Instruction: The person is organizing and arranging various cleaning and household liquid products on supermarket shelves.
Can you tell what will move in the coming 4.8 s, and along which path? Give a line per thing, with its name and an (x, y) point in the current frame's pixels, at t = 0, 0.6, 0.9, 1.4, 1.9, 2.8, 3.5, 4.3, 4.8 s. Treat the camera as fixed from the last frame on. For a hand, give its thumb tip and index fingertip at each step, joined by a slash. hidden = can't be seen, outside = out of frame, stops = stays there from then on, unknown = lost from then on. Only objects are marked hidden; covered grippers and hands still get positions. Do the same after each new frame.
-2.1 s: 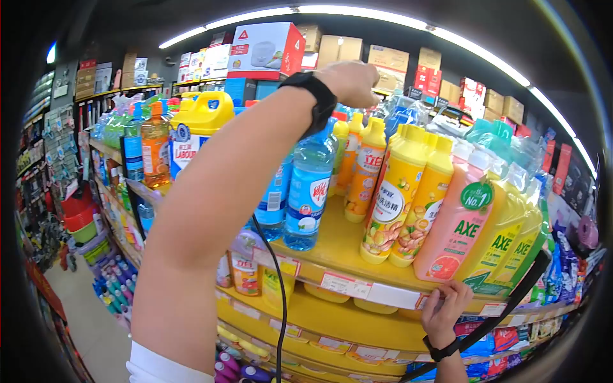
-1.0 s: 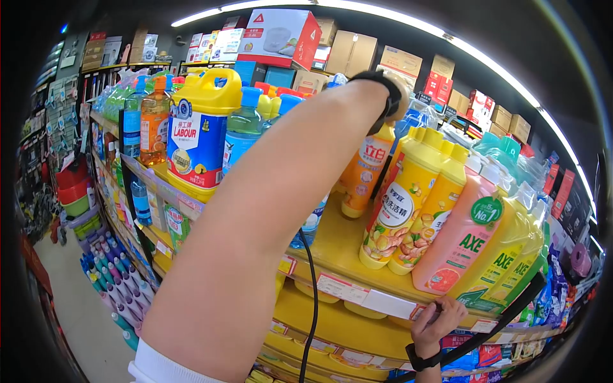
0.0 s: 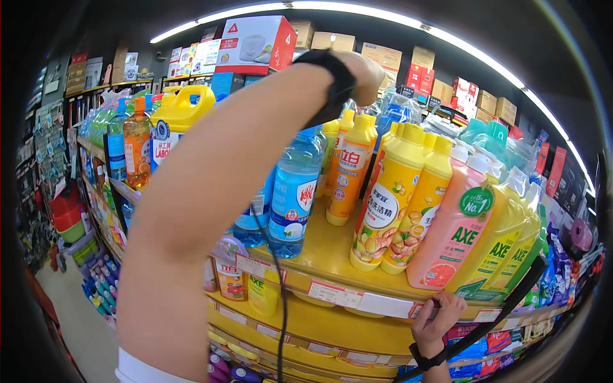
orange dish soap bottle with yellow cap: (350, 170) (350, 170) (350, 170) (350, 170) (340, 179) (340, 174) stops
orange dish soap bottle with yellow cap: (338, 153) (338, 153) (338, 153) (338, 153) (338, 153) (338, 153) (347, 135) (350, 136) (354, 137)
left hand: (358, 100)/(360, 94) (250, 252)/(240, 239) (248, 255)/(236, 238) (246, 255)/(236, 239) (244, 255)/(234, 240) (244, 254)/(232, 244) (243, 261)/(233, 247) stops
right hand: (432, 302)/(437, 297) (453, 277)/(455, 271) (390, 82)/(395, 77) (351, 114)/(357, 113) (349, 126)/(359, 121) (367, 100)/(377, 100) (349, 119)/(360, 118) (353, 116)/(358, 115) (355, 106)/(341, 107)

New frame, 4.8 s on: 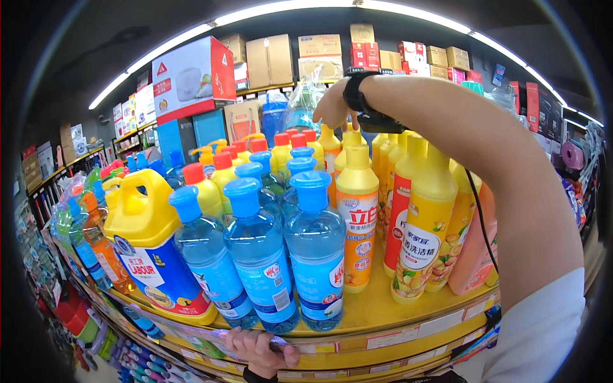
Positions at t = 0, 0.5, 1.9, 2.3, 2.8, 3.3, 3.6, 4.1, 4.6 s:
orange dish soap bottle with yellow cap: (329, 155) (329, 158) (334, 159) (329, 160) (329, 160) (329, 160) (329, 160) (340, 152) (345, 143)
right hand: (336, 121)/(316, 124) (326, 133)/(332, 132) (337, 142)/(345, 134) (331, 124)/(322, 117) (338, 136)/(344, 130) (323, 123)/(337, 118) (305, 141)/(336, 132) (340, 141)/(348, 131) (316, 119)/(349, 115)

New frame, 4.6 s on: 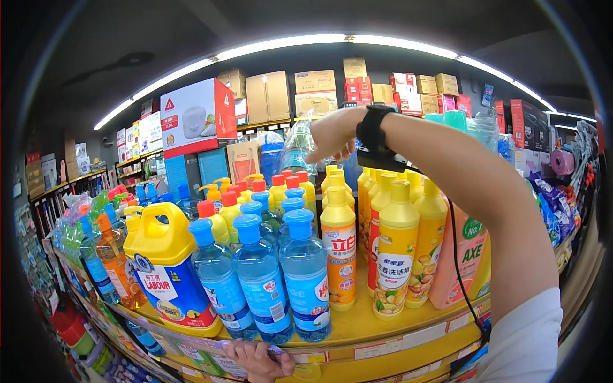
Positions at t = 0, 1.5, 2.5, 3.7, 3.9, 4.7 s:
right hand: (305, 165)/(333, 159) (339, 206)/(341, 191) (369, 199)/(360, 165) (382, 310)/(404, 305) (385, 308)/(404, 305) (348, 307)/(363, 296)

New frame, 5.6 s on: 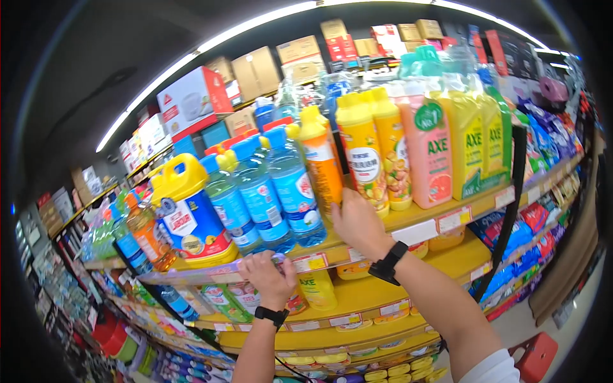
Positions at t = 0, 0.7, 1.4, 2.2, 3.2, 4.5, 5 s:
left hand: (285, 259)/(272, 253) (289, 225)/(284, 195) (226, 233)/(189, 225) (222, 242)/(186, 230) (349, 237)/(320, 219) (320, 220)/(311, 209) (311, 190)/(313, 175)
right hand: (335, 206)/(343, 201) (402, 235)/(403, 217) stops

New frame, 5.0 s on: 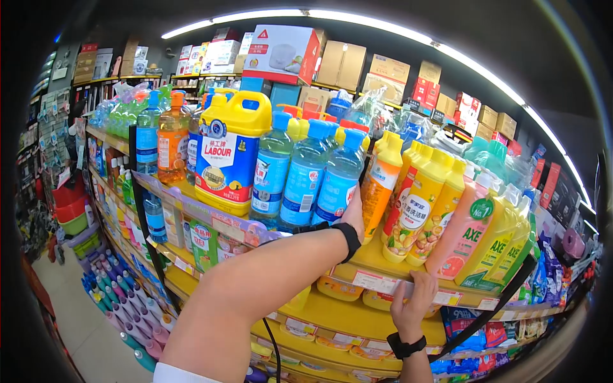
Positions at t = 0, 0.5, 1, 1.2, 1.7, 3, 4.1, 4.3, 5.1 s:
orange dish soap bottle with yellow cap: (380, 187) (380, 187) (387, 188) (381, 184) (373, 183) (371, 173) stops
orange dish soap bottle with yellow cap: hidden hidden hidden (397, 171) (397, 171) (389, 164) (386, 162) (390, 157) hidden
left hand: (347, 200)/(356, 188) (349, 226)/(351, 207) (374, 245)/(378, 230) (374, 239)/(379, 219) (369, 236)/(374, 223) (381, 176)/(388, 182) (376, 173)/(389, 176) (370, 194)/(375, 182) (374, 225)/(386, 207)
right hand: (404, 284)/(413, 273) (406, 286)/(415, 274) (405, 283)/(415, 272) (405, 283)/(414, 272) (405, 281)/(414, 271) (403, 282)/(413, 272) (404, 282)/(413, 271) (404, 282)/(414, 271) (417, 179)/(446, 151)

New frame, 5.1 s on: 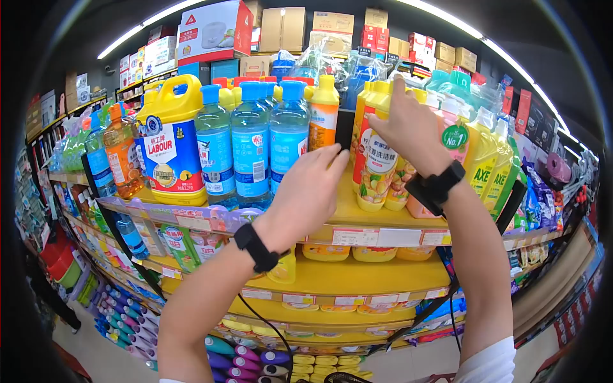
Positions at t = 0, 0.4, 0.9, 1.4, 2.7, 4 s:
red-label dish soap bottle: (363, 144) (374, 143) (367, 146) (346, 138) (343, 131) (339, 128)
yellow ginger dish soap bottle: (380, 153) (399, 158) stops
left hand: (335, 177)/(344, 153) (386, 102)/(369, 85) (393, 115)/(373, 96) (368, 99)/(351, 86) (342, 114)/(355, 88) (343, 109)/(353, 87)
right hand: (373, 117)/(399, 81) (400, 123)/(429, 83) (416, 128)/(447, 94) stops

